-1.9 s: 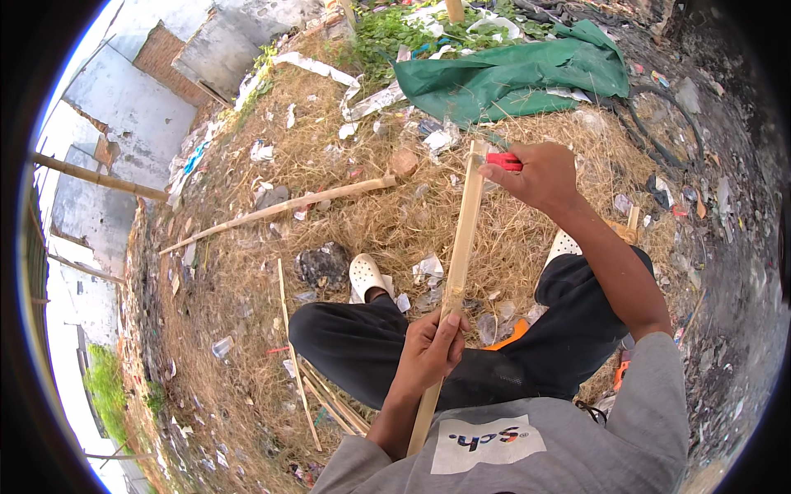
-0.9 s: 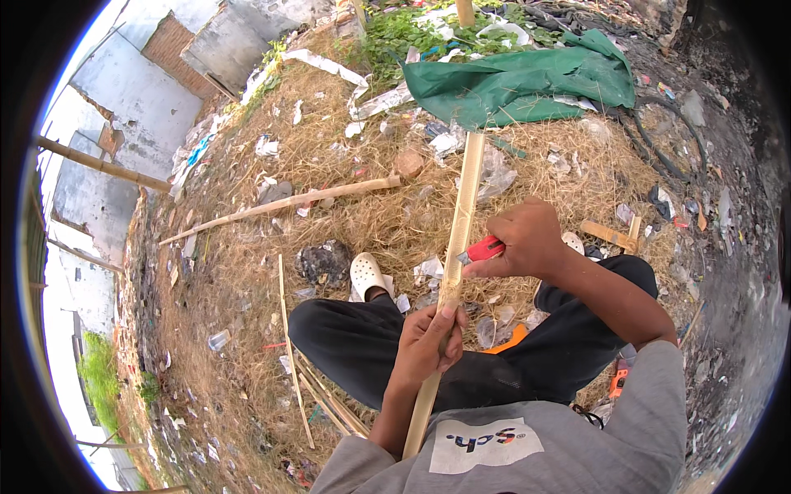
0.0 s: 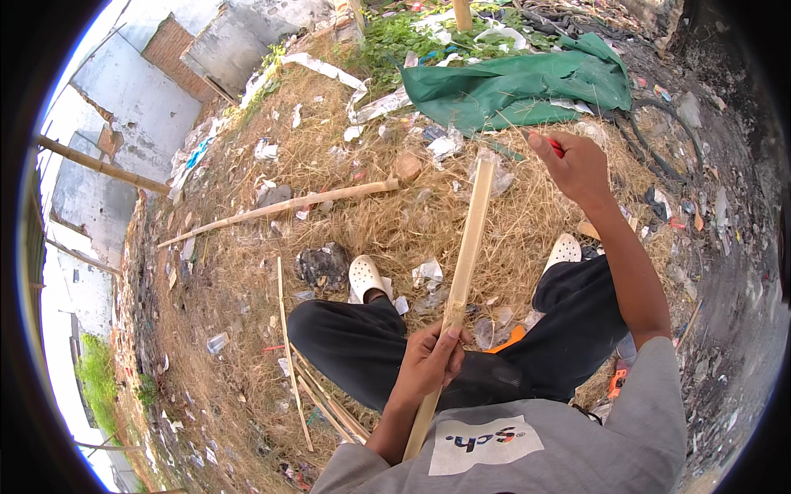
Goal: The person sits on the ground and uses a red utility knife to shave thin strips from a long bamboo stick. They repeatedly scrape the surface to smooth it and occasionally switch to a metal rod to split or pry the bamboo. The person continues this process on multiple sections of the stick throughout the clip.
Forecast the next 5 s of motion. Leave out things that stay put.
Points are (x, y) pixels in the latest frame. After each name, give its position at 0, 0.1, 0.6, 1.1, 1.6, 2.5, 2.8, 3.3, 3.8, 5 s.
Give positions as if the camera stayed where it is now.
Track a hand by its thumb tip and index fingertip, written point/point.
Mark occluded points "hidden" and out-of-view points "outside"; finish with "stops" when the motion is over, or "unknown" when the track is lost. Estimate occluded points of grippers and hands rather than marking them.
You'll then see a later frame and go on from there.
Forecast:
long flat bamboo strip: (457, 303) (447, 298) (447, 288) (444, 298) (444, 292) (422, 285) (424, 282) (443, 285) (448, 290) (447, 291)
red utility knife: (555, 146) (509, 207) (477, 260) (518, 192) (472, 256) (465, 246) (459, 247) (475, 246) (479, 233) (480, 250)
left hand: (454, 325)/(467, 341) (446, 312)/(461, 328) (449, 305)/(461, 320) (446, 303)/(460, 317) (442, 294)/(461, 305) (419, 287)/(444, 297) (418, 286)/(444, 297) (441, 290)/(461, 307) (447, 299)/(467, 314) (445, 300)/(461, 316)
right hand: (526, 140)/(552, 162) (490, 222)/(524, 214) (462, 283)/(503, 258) (499, 203)/(530, 199) (461, 282)/(496, 253) (469, 265)/(469, 231) (468, 264)/(473, 234) (466, 266)/(508, 245) (472, 250)/(516, 231) (475, 273)/(515, 246)

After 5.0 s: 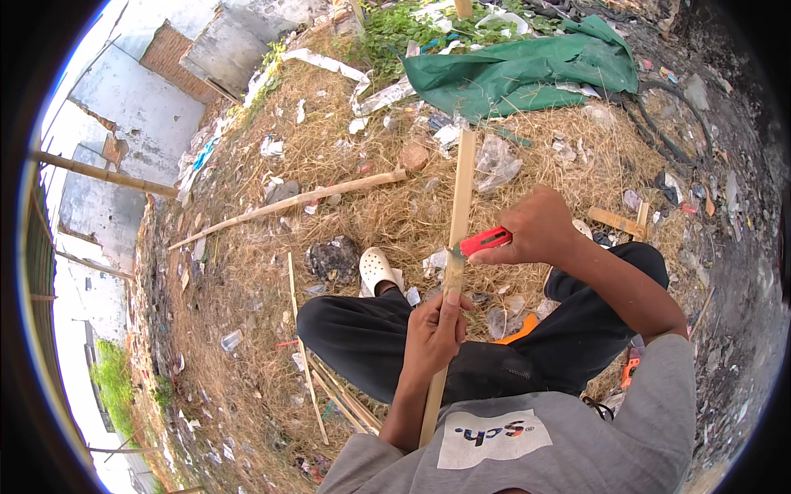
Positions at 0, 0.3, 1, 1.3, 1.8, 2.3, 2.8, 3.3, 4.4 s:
long flat bamboo strip: (454, 284) (452, 284) (446, 290) (438, 289) (418, 287) (416, 288) (437, 287) (446, 286) (476, 309)
red utility knife: (486, 241) (488, 228) (495, 198) (472, 225) (472, 220) (470, 227) (480, 238) (482, 226) (569, 92)
left hand: (452, 293)/(469, 309) (451, 294)/(468, 310) (445, 294)/(466, 311) (437, 292)/(457, 309) (414, 290)/(438, 308) (411, 292)/(436, 309) (435, 292)/(456, 312) (443, 295)/(462, 314) (473, 331)/(483, 352)
right hand: (481, 265)/(522, 235) (482, 254)/(524, 225) (501, 216)/(502, 187) (495, 238)/(479, 207) (500, 239)/(485, 212) (502, 244)/(478, 215) (469, 259)/(508, 235) (472, 250)/(514, 222) (545, 91)/(574, 124)

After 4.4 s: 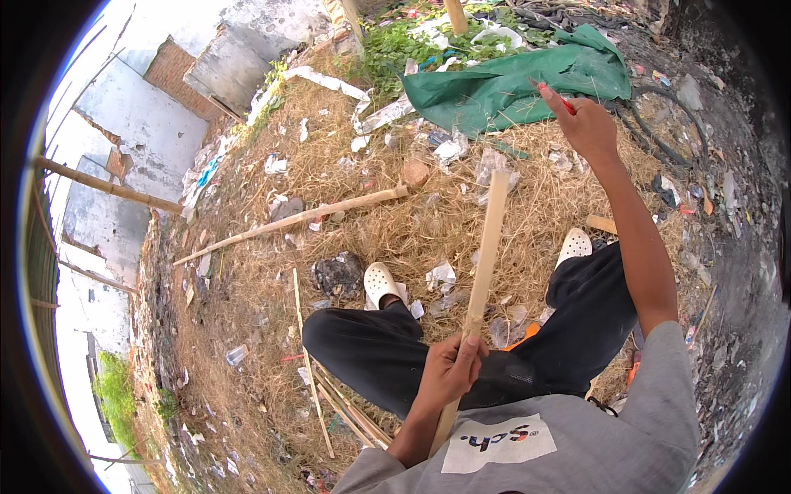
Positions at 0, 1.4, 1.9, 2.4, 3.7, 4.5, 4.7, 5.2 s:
long flat bamboo strip: (476, 312) (454, 291) (486, 313) (453, 293) (459, 294) (442, 297) (441, 289) (442, 290)
red utility knife: (560, 103) (479, 220) (561, 105) (479, 261) (488, 202) (485, 244) (475, 252) (475, 242)
left hand: (473, 333)/(484, 354) (455, 301)/(466, 319) (478, 331)/(485, 350) (455, 306)/(467, 326) (461, 312)/(466, 328) (446, 306)/(457, 329) (445, 299)/(458, 321) (443, 299)/(458, 324)
right hand: (536, 102)/(566, 133) (470, 245)/(510, 218) (533, 106)/(564, 133) (469, 287)/(510, 257) (473, 230)/(515, 205) (476, 259)/(513, 238) (465, 275)/(504, 245) (464, 266)/(506, 234)

